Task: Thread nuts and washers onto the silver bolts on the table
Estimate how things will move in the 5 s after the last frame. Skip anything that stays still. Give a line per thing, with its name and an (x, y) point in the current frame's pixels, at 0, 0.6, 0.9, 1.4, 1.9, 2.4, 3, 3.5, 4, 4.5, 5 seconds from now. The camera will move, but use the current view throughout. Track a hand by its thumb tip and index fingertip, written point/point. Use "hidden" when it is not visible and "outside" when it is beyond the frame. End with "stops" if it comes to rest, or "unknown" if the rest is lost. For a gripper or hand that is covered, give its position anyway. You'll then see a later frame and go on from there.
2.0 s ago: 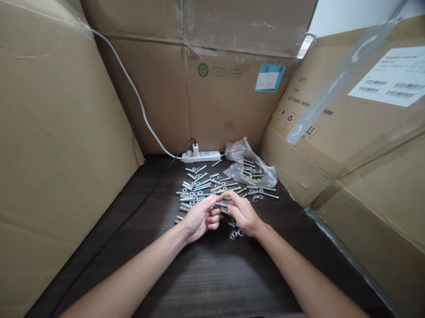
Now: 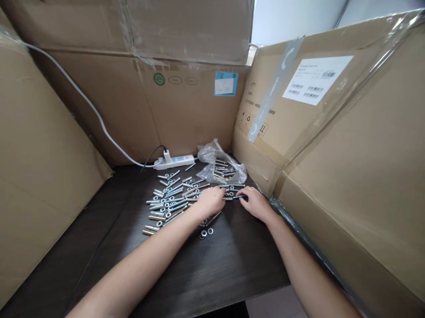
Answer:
silver bolt: hidden hidden hidden hidden hidden hidden hidden hidden (221, 173) (187, 206) (190, 210)
left hand: (223, 199)/(223, 198) (234, 204)/(236, 201) (234, 202)/(237, 198) (234, 203)/(237, 198) (206, 191)/(210, 193) (157, 202)/(162, 206) (156, 206)/(162, 206) (157, 206)/(162, 208) (158, 206)/(162, 208) (181, 213)/(186, 203) (183, 217)/(188, 209)
right hand: (241, 198)/(236, 197) (240, 197)/(236, 195) (241, 196)/(236, 194) (242, 194)/(237, 192) (237, 209)/(233, 214) (236, 195)/(232, 198) (219, 173)/(218, 175) (229, 178)/(227, 178) (220, 174)/(220, 172) (191, 209)/(189, 210) (189, 216)/(185, 212)

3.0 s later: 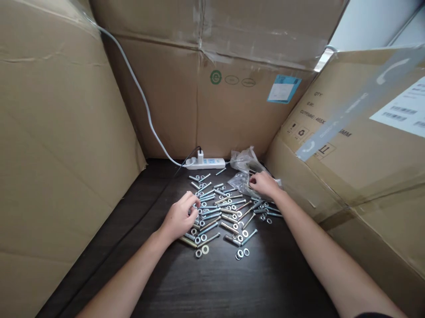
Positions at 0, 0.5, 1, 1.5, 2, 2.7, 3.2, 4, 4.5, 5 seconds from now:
silver bolt: hidden hidden (258, 184) (229, 219) (230, 223) (232, 227) stops
left hand: (193, 209)/(199, 211) (194, 210)/(199, 213) (195, 210)/(199, 214) (225, 226)/(229, 216) (224, 229)/(228, 221) (226, 231)/(230, 225) (229, 233)/(233, 230) (227, 232)/(232, 228) (228, 228)/(223, 238) (227, 233)/(230, 227)
right hand: (251, 182)/(250, 183) (262, 190)/(258, 188) (257, 186)/(256, 183) (232, 223)/(228, 222) (230, 230)/(225, 223) (231, 232)/(228, 225) (232, 234)/(230, 230) (232, 233)/(230, 228) (229, 237)/(228, 234) (231, 234)/(228, 228)

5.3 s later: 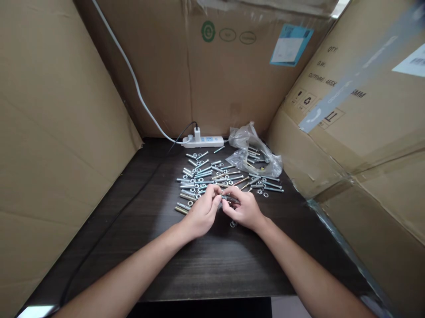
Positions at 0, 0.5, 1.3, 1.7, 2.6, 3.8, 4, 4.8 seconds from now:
silver bolt: (228, 199) (225, 198) (221, 202) (222, 204) (223, 199) (276, 195) (275, 194) hidden
left hand: (220, 196)/(223, 196) (218, 190)/(215, 197) (215, 192)/(216, 203) (216, 194)/(216, 202) (226, 201)/(220, 206) (259, 197)/(258, 194) (259, 194)/(258, 191) (274, 209)/(276, 206)
right hand: (224, 202)/(223, 198) (223, 203)/(220, 198) (217, 207)/(212, 197) (216, 206)/(212, 200) (220, 203)/(217, 194) (276, 198)/(268, 191) (275, 196)/(268, 190) (283, 193)/(277, 190)

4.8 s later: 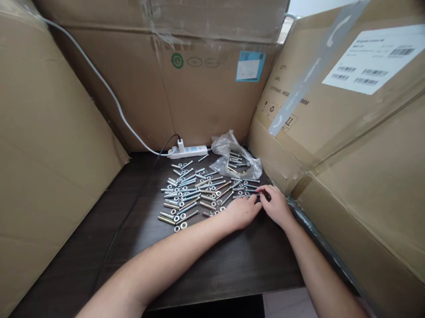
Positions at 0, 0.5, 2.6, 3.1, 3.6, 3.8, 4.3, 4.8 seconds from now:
left hand: (254, 210)/(257, 207) (250, 201)/(258, 198) (167, 201)/(173, 205) (168, 203)/(174, 206) (182, 207)/(191, 208) (197, 213)/(201, 214) (190, 209)/(194, 211) (161, 220)/(165, 223)

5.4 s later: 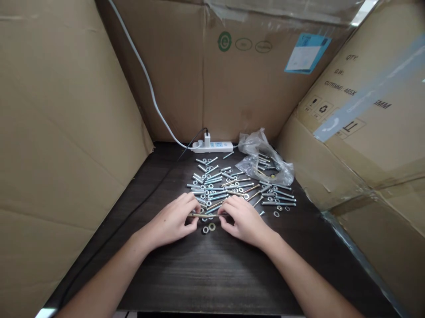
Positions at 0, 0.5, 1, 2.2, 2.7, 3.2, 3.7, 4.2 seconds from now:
brass-coloured sleeve: (199, 216) (211, 203) (210, 206) (200, 204) (198, 204) (197, 203) stops
long hex bolt: (213, 216) (220, 207) (220, 208) hidden hidden hidden hidden hidden
left hand: (195, 217)/(198, 218) (215, 207)/(215, 204) (214, 210)/(215, 208) (195, 195)/(193, 202) (196, 194)/(194, 202) (198, 198)/(190, 206) (195, 198)/(194, 201) (204, 202)/(206, 199)
right hand: (223, 218)/(221, 217) (226, 213)/(221, 204) (223, 216)/(218, 204) (216, 225)/(213, 223) (214, 231)/(213, 226) (212, 234)/(210, 229) (214, 235)/(213, 228) (220, 231)/(220, 227)

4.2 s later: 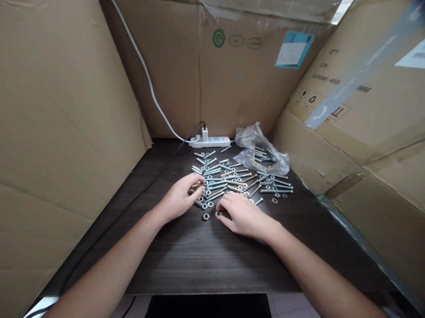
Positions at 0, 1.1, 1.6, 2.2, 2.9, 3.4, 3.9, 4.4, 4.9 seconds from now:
brass-coloured sleeve: (196, 186) (195, 189) (196, 190) (196, 189) (197, 190) (197, 191) (197, 190) (197, 189) (206, 197)
left hand: (203, 187)/(205, 186) (202, 188)/(206, 187) (203, 189)/(206, 189) (204, 189)/(206, 190) (204, 190)/(206, 191) (204, 190)/(206, 191) (204, 190)/(206, 191) (204, 191)/(206, 191) (213, 200)/(216, 202)
right hand: (219, 216)/(220, 213) (216, 215)/(216, 212) (216, 217)/(219, 214) (216, 219)/(218, 215) (218, 217)/(220, 214) (218, 219)/(215, 214) (216, 220)/(212, 211) (219, 220)/(211, 216) (222, 201)/(219, 203)

